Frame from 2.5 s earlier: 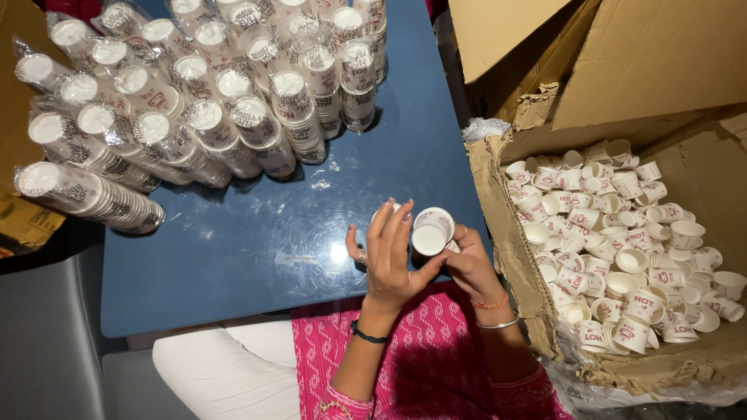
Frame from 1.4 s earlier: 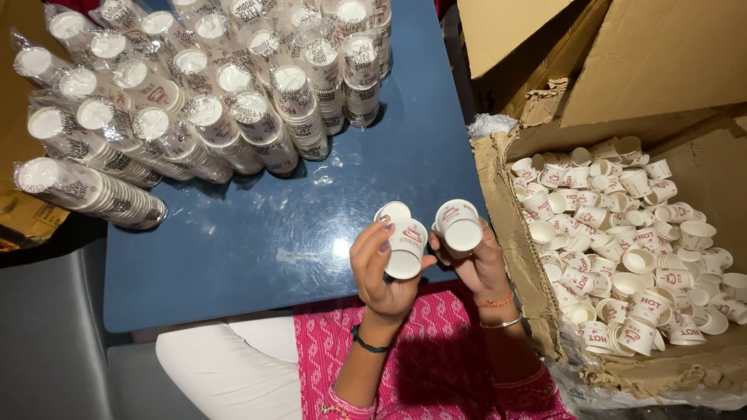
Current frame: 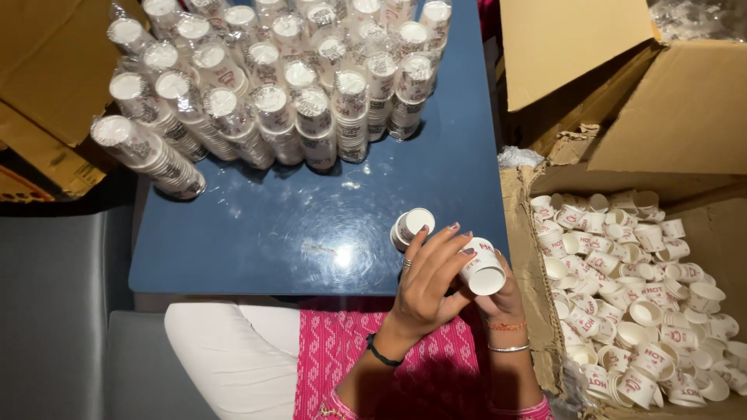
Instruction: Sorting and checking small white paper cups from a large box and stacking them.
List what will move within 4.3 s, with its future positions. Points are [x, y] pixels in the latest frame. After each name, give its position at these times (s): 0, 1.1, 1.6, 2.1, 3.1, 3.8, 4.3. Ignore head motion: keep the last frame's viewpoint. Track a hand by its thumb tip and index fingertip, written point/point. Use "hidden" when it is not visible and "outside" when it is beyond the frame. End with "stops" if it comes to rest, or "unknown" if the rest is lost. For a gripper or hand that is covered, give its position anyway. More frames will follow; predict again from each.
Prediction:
few nested white paper cups: [482, 267] [495, 241] [471, 285] [440, 270] [507, 226] [420, 221] hidden
left hand: [474, 282]/[469, 251] [433, 250]/[395, 216] [469, 326]/[463, 284] [444, 297]/[406, 256] [443, 246]/[415, 208] [428, 242]/[404, 204] [442, 255]/[411, 208]
right hand: [493, 269]/[478, 245] [516, 245]/[496, 219] [480, 296]/[469, 257] [454, 279]/[491, 229] [504, 237]/[546, 232] [412, 240]/[422, 221] [550, 349]/[555, 319]

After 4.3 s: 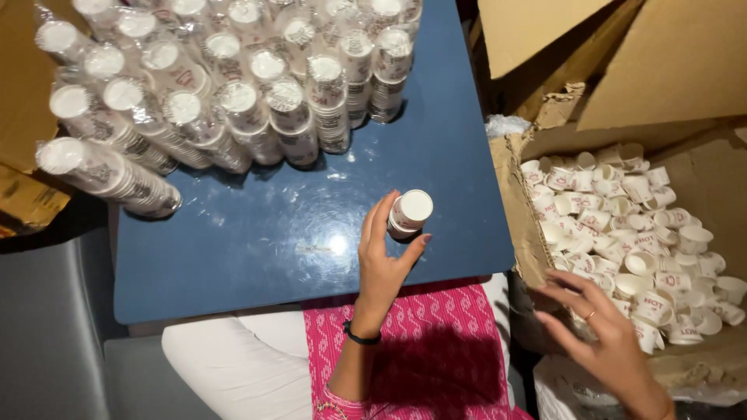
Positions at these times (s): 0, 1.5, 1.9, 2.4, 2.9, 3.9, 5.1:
stack of white paper cups: [409, 213] [412, 214] [411, 214] [415, 212] [431, 210] stops
bunch of white paper cups: hidden hidden hidden [566, 192] [654, 183] [589, 254] [499, 210]
white paper cup: hidden hidden hidden hidden hidden [600, 270] [403, 220]
left hand: [431, 238]/[395, 193] [415, 234]/[399, 198] [414, 235]/[397, 200] [421, 235]/[403, 200] [427, 235]/[399, 204] [617, 298]/[627, 243] [433, 235]/[387, 201]
right hand: [546, 316]/[548, 286] [513, 231]/[508, 203] [512, 228]/[511, 208] [561, 212]/[567, 189] [661, 198]/[659, 177] [622, 274]/[555, 241] [533, 196]/[488, 184]

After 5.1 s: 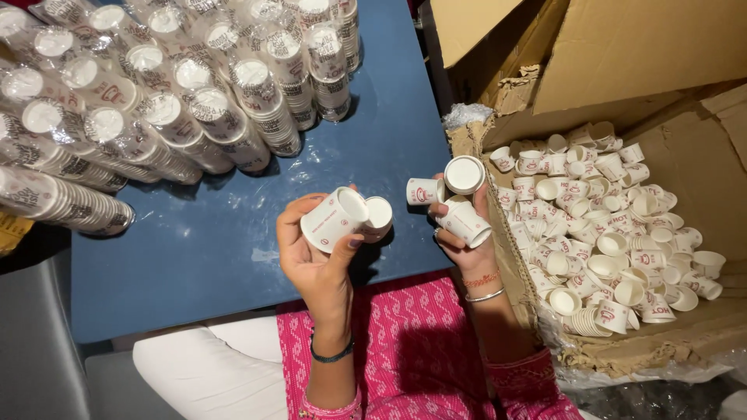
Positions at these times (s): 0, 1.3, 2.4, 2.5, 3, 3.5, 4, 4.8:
bunch of white paper cups: [458, 201] [475, 208] [468, 203] [466, 204] [456, 205] [455, 205] [452, 204] [453, 214]
white paper cup: [425, 191] [440, 198] [374, 209] [376, 206] [380, 199] hidden hidden hidden
white paper cup: hidden hidden hidden hidden hidden [447, 182] [406, 187] hidden
left hand: [363, 232]/[320, 201] [423, 209]/[432, 186] [373, 230]/[376, 190] [374, 225]/[379, 185] [390, 216]/[376, 189] [448, 213]/[433, 159] [411, 207]/[403, 162] [449, 219]/[443, 179]
right hand: [490, 184]/[445, 175] [500, 196]/[453, 177] [492, 186]/[450, 173] [491, 185]/[448, 174] [479, 185]/[439, 177] [473, 185]/[436, 181] [472, 183]/[438, 177] [469, 192]/[434, 184]

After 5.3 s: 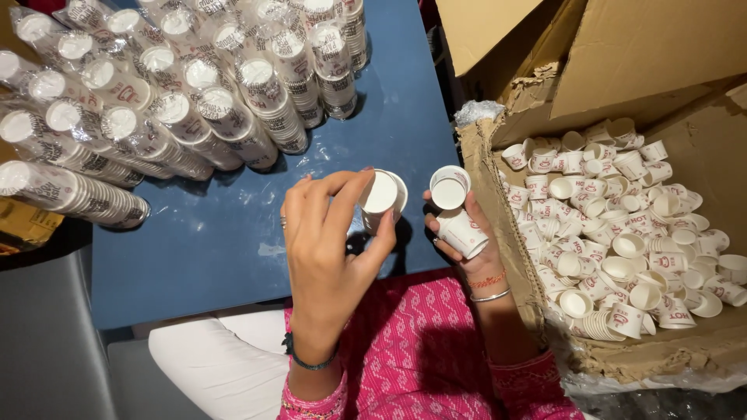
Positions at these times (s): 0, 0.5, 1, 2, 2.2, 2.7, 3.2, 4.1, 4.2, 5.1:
bunch of white paper cups: [456, 212] [454, 212] [465, 225] [453, 209] [450, 195] [448, 202] [452, 203] [490, 226] [478, 226] [469, 225]
white paper cup: hidden [444, 187] [449, 197] [378, 196] hidden hidden hidden hidden hidden hidden
white paper cup: hidden hidden hidden hidden hidden hidden [454, 237] [418, 233] [400, 229] [387, 196]
left hand: [388, 215]/[368, 176] [442, 231]/[411, 171] [446, 218]/[441, 188] [442, 250]/[429, 210] [463, 253]/[476, 223] [454, 255]/[465, 224] [462, 271]/[469, 249] [437, 264]/[425, 253] [424, 258]/[407, 248] [425, 226]/[387, 188]
right hand: [477, 191]/[437, 186] [473, 190]/[435, 186] [474, 199]/[438, 193] [475, 190]/[440, 185] [473, 186]/[437, 198] [468, 190]/[436, 191] [467, 185]/[447, 188] [538, 195]/[527, 157] [523, 192]/[512, 154] [483, 183]/[476, 174]

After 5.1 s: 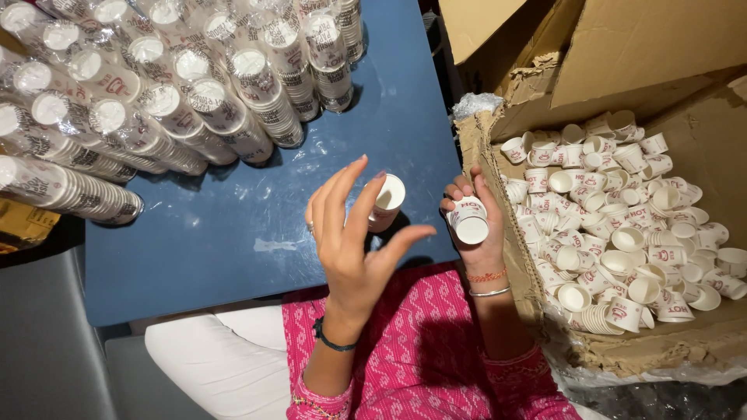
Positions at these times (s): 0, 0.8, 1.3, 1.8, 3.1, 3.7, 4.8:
stack of white paper cups: [385, 202] [385, 202] [385, 202] [385, 202] [371, 206] [387, 205] [356, 202]
bunch of white paper cups: [469, 220] [479, 228] [480, 230] [476, 240] [438, 212] [407, 177] hidden
white paper cup: [470, 223] [427, 219] hidden hidden hidden hidden hidden
left hand: [425, 223]/[387, 184] [440, 241]/[434, 214] [494, 265]/[488, 241] [477, 261]/[468, 238] [395, 218]/[349, 185] [389, 233]/[366, 191] [385, 227]/[353, 196]
right hand: [483, 177]/[476, 169] [493, 178]/[482, 185] [489, 180]/[479, 188] [484, 179]/[472, 189] [432, 214]/[435, 193] [419, 205]/[390, 184] [658, 411]/[693, 395]

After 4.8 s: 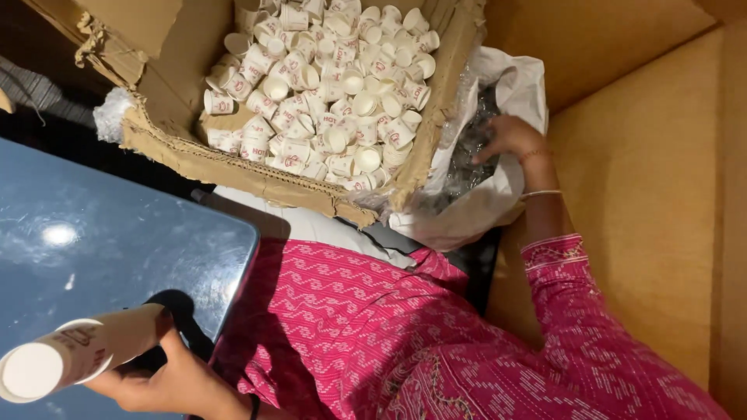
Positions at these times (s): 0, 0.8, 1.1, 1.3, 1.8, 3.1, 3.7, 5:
stack of white paper cups: [88, 348] [101, 337] [101, 337] [101, 337] [101, 337] [106, 344] [70, 333] [6, 415]
clear plastic sleeve: [476, 146] [441, 166] [303, 290] [340, 332] [300, 392] [84, 331] [61, 329] [12, 409]
left hand: [164, 314]/[81, 344] [230, 357]/[228, 335] [263, 317]/[253, 299] [257, 342]/[239, 329] outside [105, 395]/[87, 394] [121, 385]/[112, 380] [117, 391]/[38, 401]
right hand: [480, 162]/[483, 131] [469, 138]/[493, 125] [318, 308]/[313, 280] [254, 245]/[211, 259] [152, 330]/[156, 325] [148, 313]/[118, 301] [154, 307]/[125, 291] [167, 337]/[123, 359]

